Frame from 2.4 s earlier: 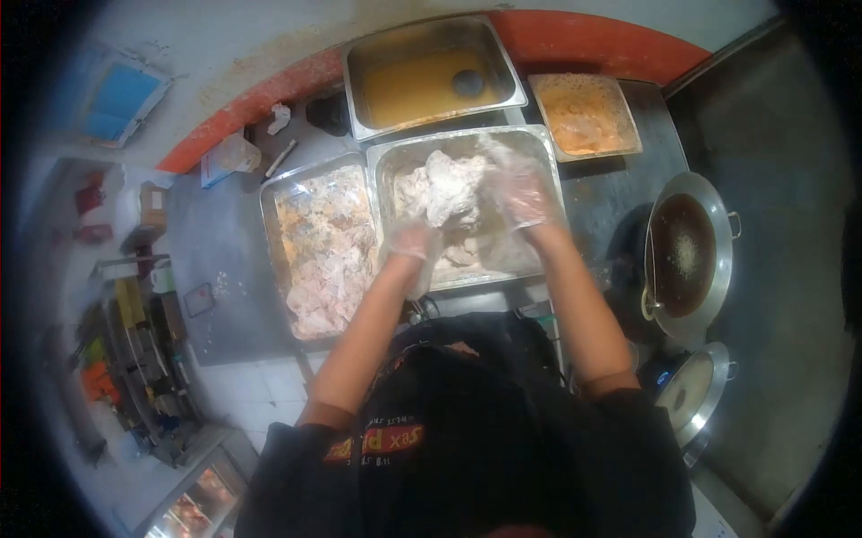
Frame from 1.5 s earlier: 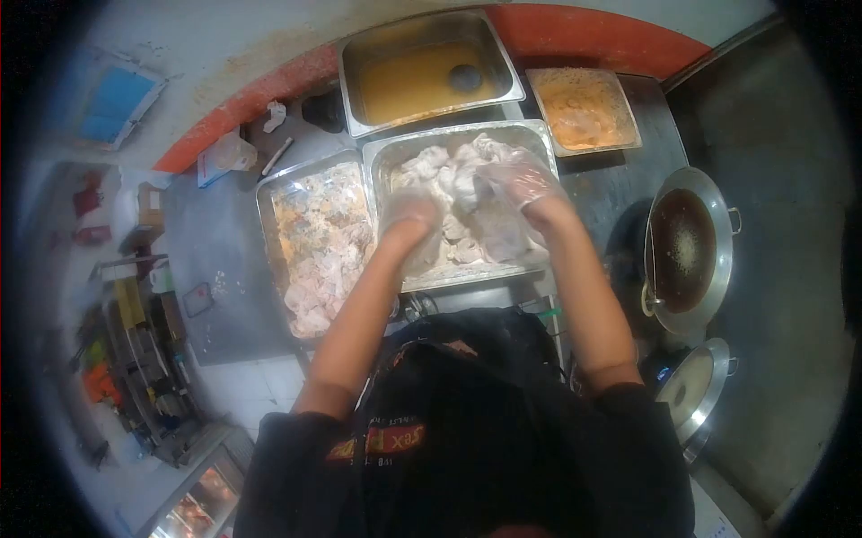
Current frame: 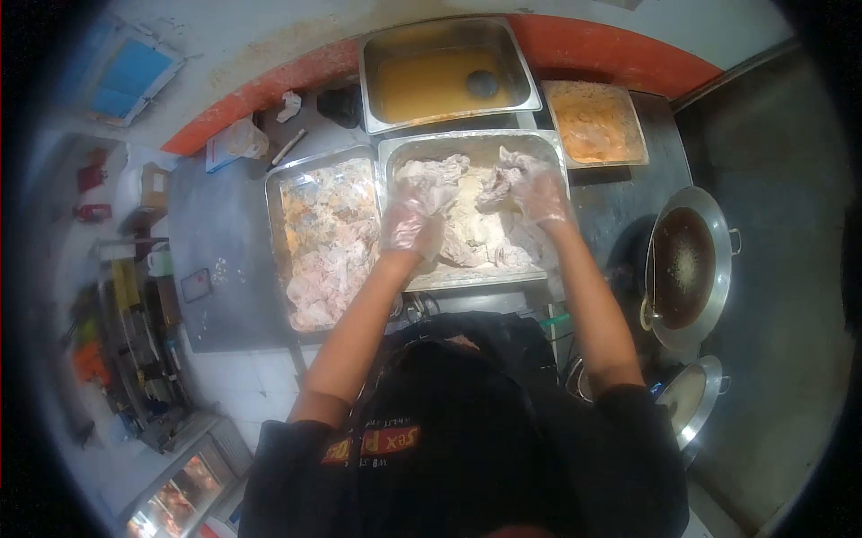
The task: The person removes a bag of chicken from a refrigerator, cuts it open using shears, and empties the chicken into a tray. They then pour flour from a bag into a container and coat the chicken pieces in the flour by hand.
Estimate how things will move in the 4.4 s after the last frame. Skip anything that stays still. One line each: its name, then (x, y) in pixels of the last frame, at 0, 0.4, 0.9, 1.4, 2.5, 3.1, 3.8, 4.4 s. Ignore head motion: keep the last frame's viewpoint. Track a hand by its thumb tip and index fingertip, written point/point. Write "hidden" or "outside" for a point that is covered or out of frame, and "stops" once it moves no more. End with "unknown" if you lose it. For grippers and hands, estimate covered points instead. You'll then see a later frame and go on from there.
handful of floured chicken pieces: (431, 178) (429, 179) (425, 182) (425, 181) (426, 180) (321, 209) hidden hidden
handful of floured chicken pieces: hidden hidden hidden hidden hidden (440, 171) (465, 165) (491, 179)
left hand: (435, 202)/(429, 187) (443, 204)/(425, 187) (435, 216)/(416, 192) (435, 217)/(416, 190) (451, 190)/(442, 168) (328, 222)/(329, 203) (323, 225)/(332, 210) (428, 181)/(427, 173)
right hand: (508, 180)/(512, 178) (517, 190)/(522, 182) (469, 190)/(481, 186) (461, 184)/(470, 186) (496, 179)/(513, 185) (436, 172)/(438, 180) (434, 166)/(436, 163) (483, 186)/(489, 175)

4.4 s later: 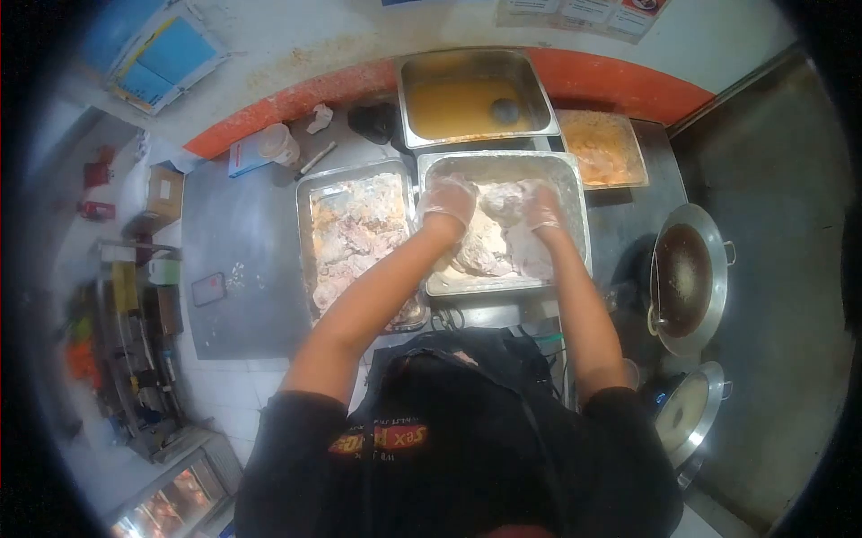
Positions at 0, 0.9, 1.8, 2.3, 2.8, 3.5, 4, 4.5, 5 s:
handful of floured chicken pieces: (451, 188) (418, 192) (331, 221) (331, 221) (331, 221) hidden hidden hidden hidden
handful of floured chicken pieces: (512, 198) (519, 198) (373, 203) (373, 203) (373, 203) (373, 203) hidden hidden hidden
floured chicken piece: hidden hidden hidden (464, 236) (455, 208) (466, 198) (345, 223) (335, 243) (330, 245)
floured chicken piece: hidden hidden hidden (512, 223) (544, 192) (532, 217) (466, 194) hidden hidden
left hand: (462, 194)/(460, 187) (436, 211)/(439, 189) (446, 247)/(450, 244) (474, 252)/(470, 248) (473, 221)/(465, 211) (475, 225)/(478, 207) (365, 228)/(348, 211) (360, 247)/(354, 233) (466, 248)/(460, 239)
right hand: (509, 201)/(513, 192) (502, 204)/(514, 203) (491, 251)/(487, 225) (500, 234)/(501, 225) (523, 203)/(528, 197) (525, 217)/(534, 220) (455, 200)/(460, 192) (483, 226)/(487, 212) (516, 232)/(517, 216)

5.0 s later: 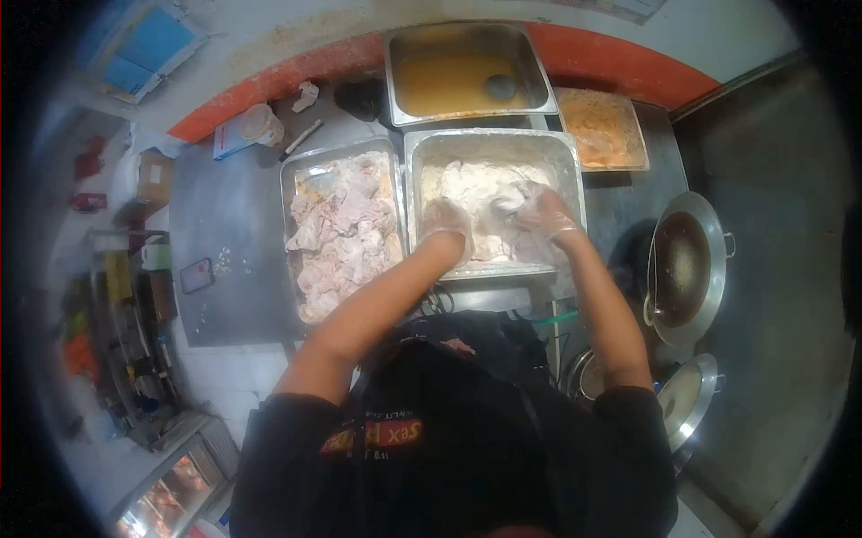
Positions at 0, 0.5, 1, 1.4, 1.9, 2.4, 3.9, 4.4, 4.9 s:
floured chicken piece: hidden hidden (468, 213) (466, 185) (454, 189) (307, 217) hidden hidden hidden
floured chicken piece: (512, 202) (517, 202) (530, 210) (526, 194) (526, 199) (373, 179) (374, 176) (374, 176) hidden
floured chicken piece: hidden hidden hidden hidden hidden hidden (525, 220) (532, 197) (515, 193)
left hand: (455, 230)/(450, 220) (455, 233)/(452, 226) (478, 220)/(466, 218) (488, 204)/(487, 195) (467, 199)/(464, 188) (326, 237)/(307, 222) (470, 202)/(466, 192) (467, 196)/(463, 193) (475, 205)/(473, 196)
right hand: (508, 215)/(509, 198) (519, 218)/(527, 205) (531, 207)/(539, 201) (511, 194)/(515, 199) (521, 191)/(525, 194) (370, 193)/(372, 194) (521, 234)/(519, 225) (528, 207)/(541, 210) (504, 197)/(515, 204)

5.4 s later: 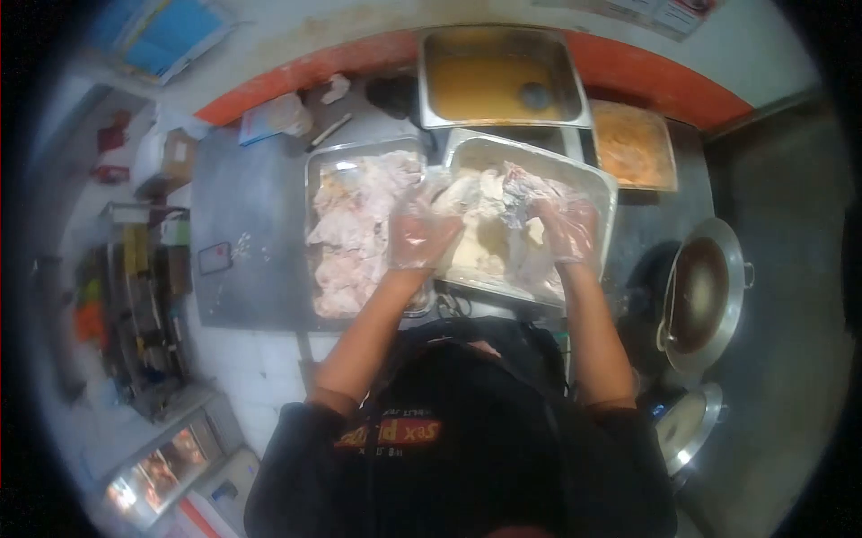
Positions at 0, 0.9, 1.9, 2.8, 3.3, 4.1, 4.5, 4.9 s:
floured chicken piece: (431, 195) (341, 233) (341, 233) hidden hidden hidden hidden hidden
floured chicken piece: (528, 188) (389, 186) (389, 186) hidden hidden hidden hidden hidden
floured chicken piece: hidden hidden (514, 194) (456, 193) (329, 187) (353, 187) (353, 187) hidden
floured chicken piece: hidden (518, 221) (538, 202) (539, 202) (380, 175) (399, 174) stops
floured chicken piece: hidden hidden hidden hidden hidden hidden (490, 238) (503, 220)
floured chicken piece: hidden hidden hidden hidden hidden hidden (539, 242) (541, 224)
left hand: (455, 213)/(441, 183) (475, 221)/(482, 213) (533, 205)/(523, 193) (485, 210)/(465, 189) (332, 197)/(316, 188) (496, 262)/(493, 257) (490, 233)/(484, 230) (514, 235)/(506, 232)
right hand: (530, 201)/(538, 216) (518, 230)/(524, 215) (531, 209)/(540, 206) (542, 216)/(546, 206) (376, 191)/(383, 177) (536, 269)/(547, 255) (538, 248)/(544, 243) (542, 218)/(546, 225)

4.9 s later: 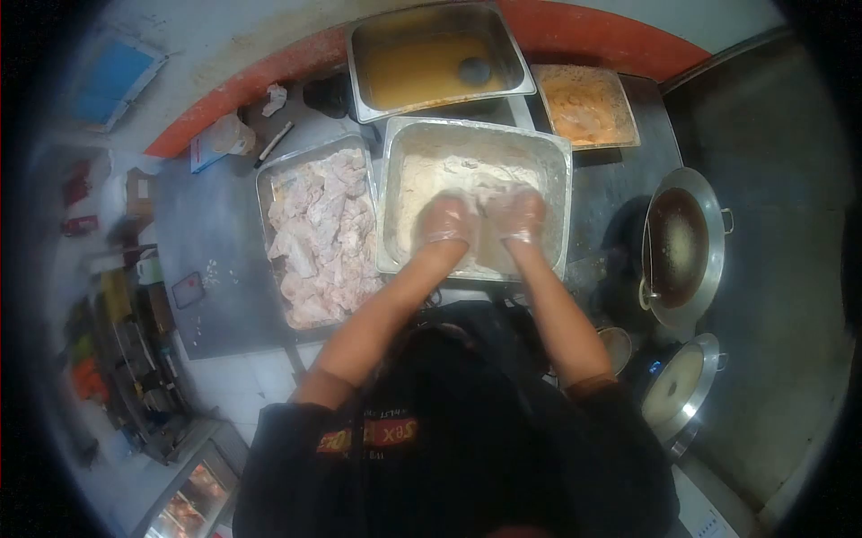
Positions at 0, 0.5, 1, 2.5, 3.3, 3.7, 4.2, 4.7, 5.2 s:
floured chicken piece: (454, 202) (435, 195) (282, 203) (282, 178) stops
floured chicken piece: (496, 199) (494, 200) (351, 158) (320, 160) (320, 160) (320, 160) hidden hidden hidden
floured chicken piece: hidden hidden hidden (498, 220) (502, 192) (505, 178) (324, 163) (316, 179) (316, 179)
left hand: (468, 215)/(460, 213) (448, 210)/(437, 193) (290, 219)/(273, 203) (325, 244)/(320, 219) (326, 246)/(325, 224) (314, 263)/(317, 233) (287, 334)/(279, 303) (314, 406)/(301, 399) (322, 441)/(313, 436)
right hand: (495, 193)/(500, 199) (498, 194)/(510, 201) (349, 165)/(359, 170) (488, 230)/(497, 221) (495, 192)/(512, 194) (498, 182)/(511, 182) (316, 182)/(329, 164) (261, 379)/(253, 341) (287, 401)/(290, 387)

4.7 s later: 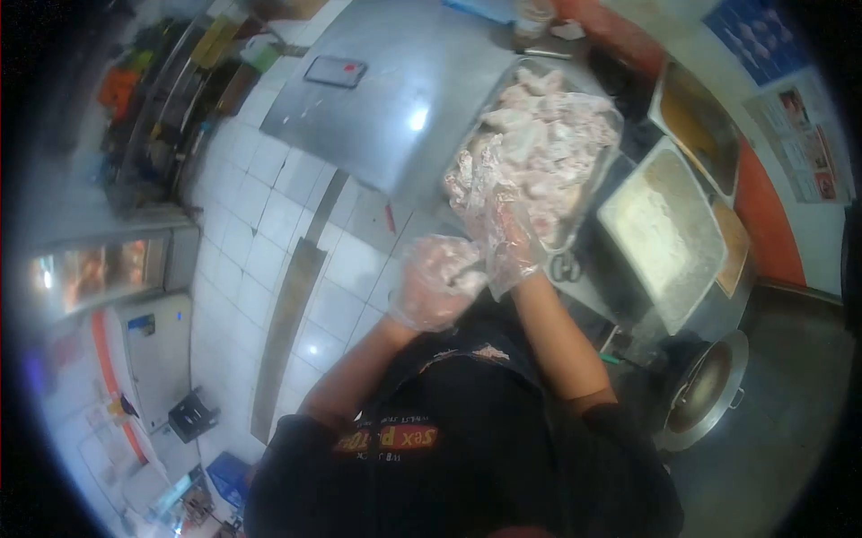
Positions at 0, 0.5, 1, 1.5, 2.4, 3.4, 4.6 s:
white plastic bag of flour: hidden hidden hidden (550, 161) (533, 159) (368, 291) (411, 134)
left hand: (467, 272)/(470, 253) (335, 317)/(332, 304) (373, 306)/(374, 296) (382, 306)/(376, 299) (365, 294)/(366, 292) (340, 316)/(337, 307) (422, 112)/(411, 108)
right hand: (502, 190)/(482, 153) (338, 250)/(346, 240) (477, 208)/(488, 204) (548, 146)/(553, 146) (548, 147)/(556, 143) (385, 294)/(379, 297) (559, 266)/(579, 257)

